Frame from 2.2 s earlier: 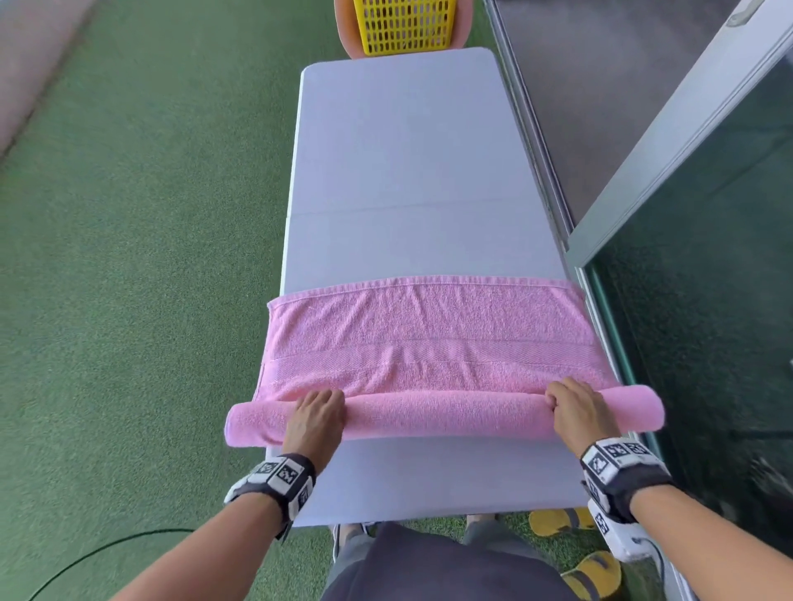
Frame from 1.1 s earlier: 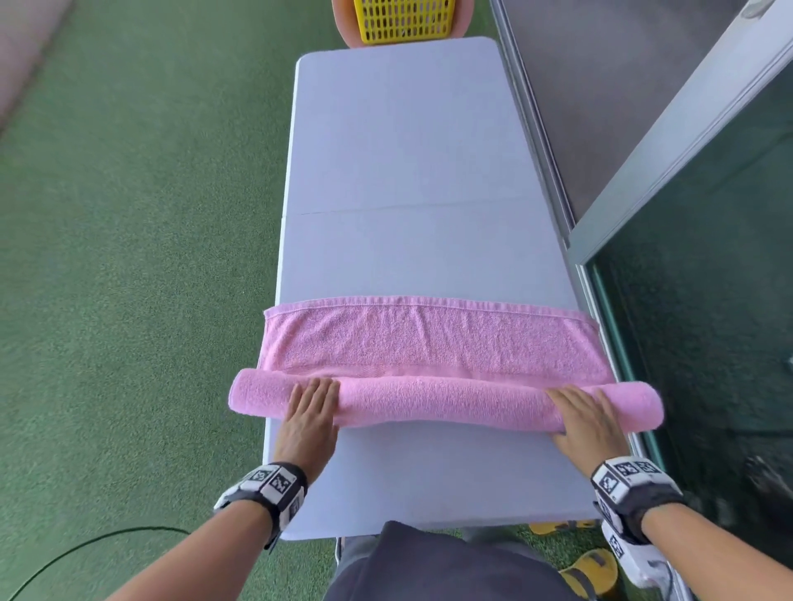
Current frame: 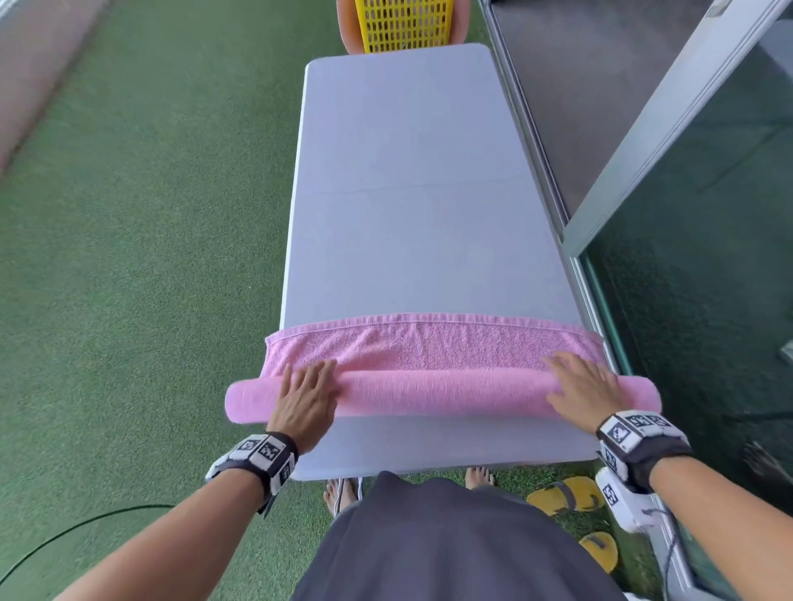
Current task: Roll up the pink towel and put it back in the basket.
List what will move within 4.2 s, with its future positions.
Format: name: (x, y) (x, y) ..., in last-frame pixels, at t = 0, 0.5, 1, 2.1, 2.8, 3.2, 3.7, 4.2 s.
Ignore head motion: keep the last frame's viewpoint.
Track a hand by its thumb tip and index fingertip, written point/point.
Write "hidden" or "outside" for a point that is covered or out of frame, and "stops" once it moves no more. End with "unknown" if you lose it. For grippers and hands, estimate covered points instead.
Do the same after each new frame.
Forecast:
pink towel: (441, 378) (447, 360) (448, 349) (442, 351) (446, 368) hidden hidden hidden
left hand: (334, 393)/(332, 369) (346, 359)/(337, 328) (344, 349)/(335, 316) (435, 384)/(412, 381) (433, 453)/(430, 433) unknown
right hand: (546, 391)/(542, 356) (538, 360)/(541, 329) (539, 352)/(545, 316) (449, 374)/(485, 344) (429, 403)/(459, 321) unknown

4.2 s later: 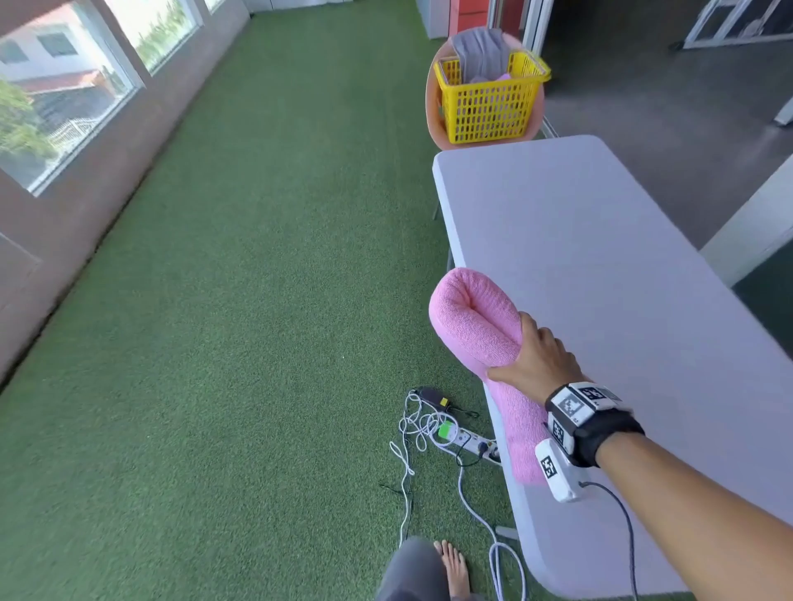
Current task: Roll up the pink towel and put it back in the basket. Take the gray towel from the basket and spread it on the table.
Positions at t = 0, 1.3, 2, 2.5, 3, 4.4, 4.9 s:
large gray towel: (481, 55) (481, 55) (481, 55) (481, 55) (481, 55) (479, 46) outside

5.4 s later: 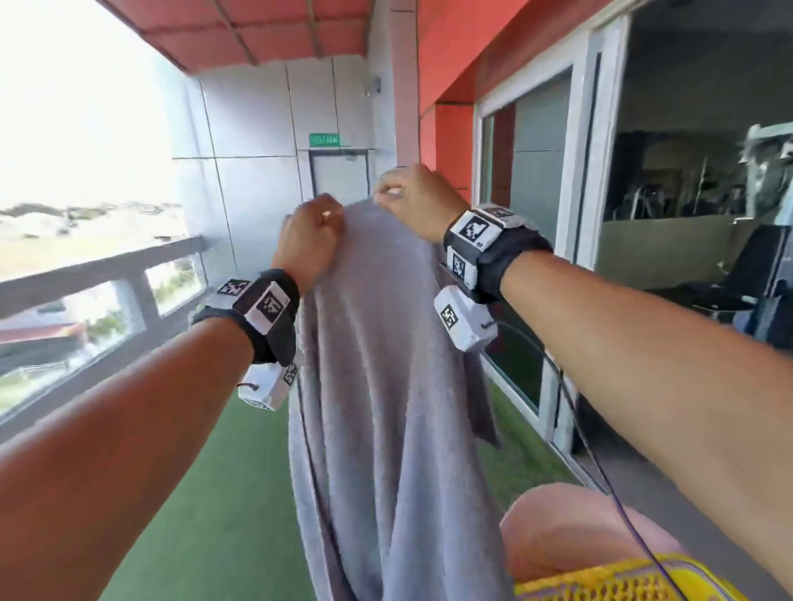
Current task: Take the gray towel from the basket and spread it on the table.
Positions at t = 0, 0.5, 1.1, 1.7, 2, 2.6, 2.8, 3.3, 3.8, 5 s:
large gray towel: (390, 409) outside outside outside outside outside outside outside outside outside
left hand: (333, 223)/(349, 223) (240, 481)/(242, 495) outside outside outside (280, 590)/(288, 591) outside outside (282, 565)/(289, 563) (270, 548)/(274, 552)
right hand: (377, 195)/(376, 204) (279, 479)/(284, 490) (275, 589)/outside (358, 558)/(348, 594) (326, 579)/outside outside (297, 583)/outside (321, 547)/(317, 556) outside (275, 579)/(284, 593)

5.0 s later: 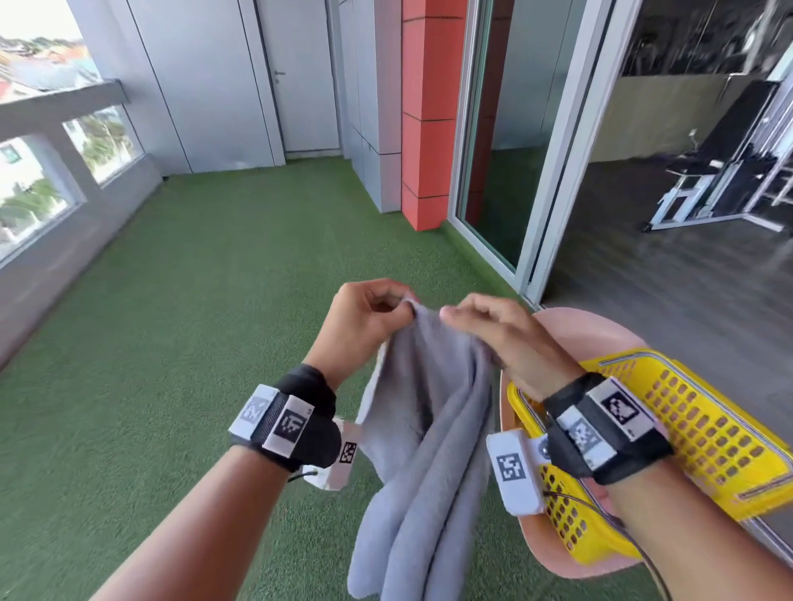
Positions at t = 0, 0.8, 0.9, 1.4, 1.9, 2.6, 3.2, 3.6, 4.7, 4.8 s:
large gray towel: (424, 452) (426, 444) (408, 451) (415, 453) (447, 446) (425, 445) (428, 452) (441, 478) outside outside
left hand: (410, 308)/(416, 310) (413, 290)/(416, 296) (427, 297)/(431, 302) (448, 290)/(430, 320) (454, 313)/(427, 347) (427, 286)/(398, 326) (438, 302)/(416, 342) (477, 313)/(440, 344) outside outside
right hand: (441, 316)/(442, 329) (459, 317)/(455, 324) (430, 335)/(425, 347) (463, 314)/(444, 300) (513, 240)/(506, 242) (432, 321)/(450, 341) (455, 302)/(464, 329) (455, 343)/(462, 364) outside outside

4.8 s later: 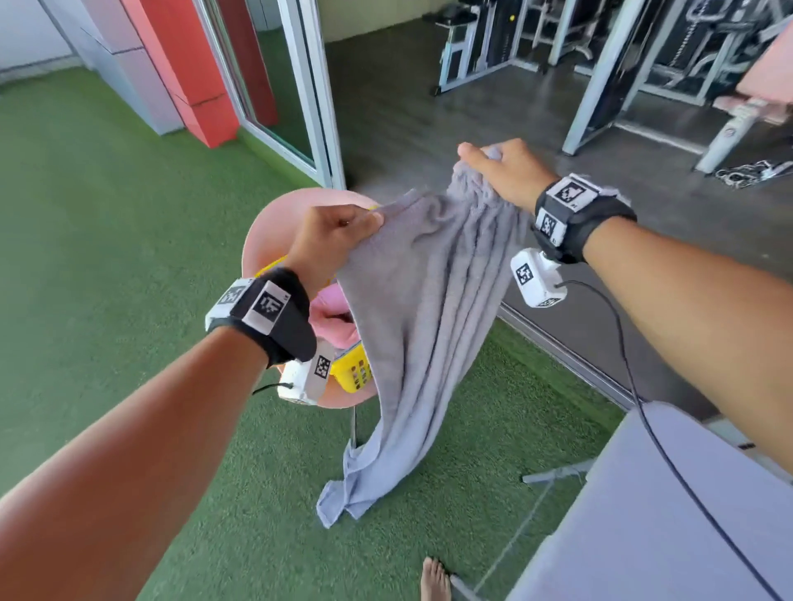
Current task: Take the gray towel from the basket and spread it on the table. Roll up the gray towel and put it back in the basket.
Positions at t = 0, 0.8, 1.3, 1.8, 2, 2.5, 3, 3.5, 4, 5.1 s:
large gray towel: (421, 322) (526, 505) (629, 583) (638, 600) (642, 597) outside outside outside outside outside
left hand: (381, 217)/(371, 241) outside outside outside outside outside unknown
right hand: (458, 147)/(466, 189) (762, 488)/(769, 489) outside/(788, 567) outside outside outside unknown

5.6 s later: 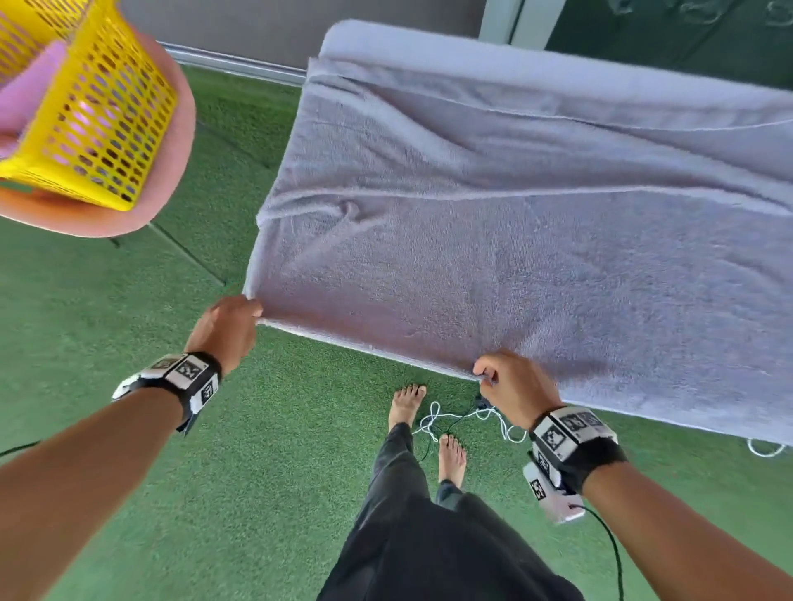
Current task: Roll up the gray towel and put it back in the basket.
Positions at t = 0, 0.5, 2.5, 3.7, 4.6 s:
large gray towel: (570, 242) (562, 262) (562, 262) (532, 190) (518, 129)

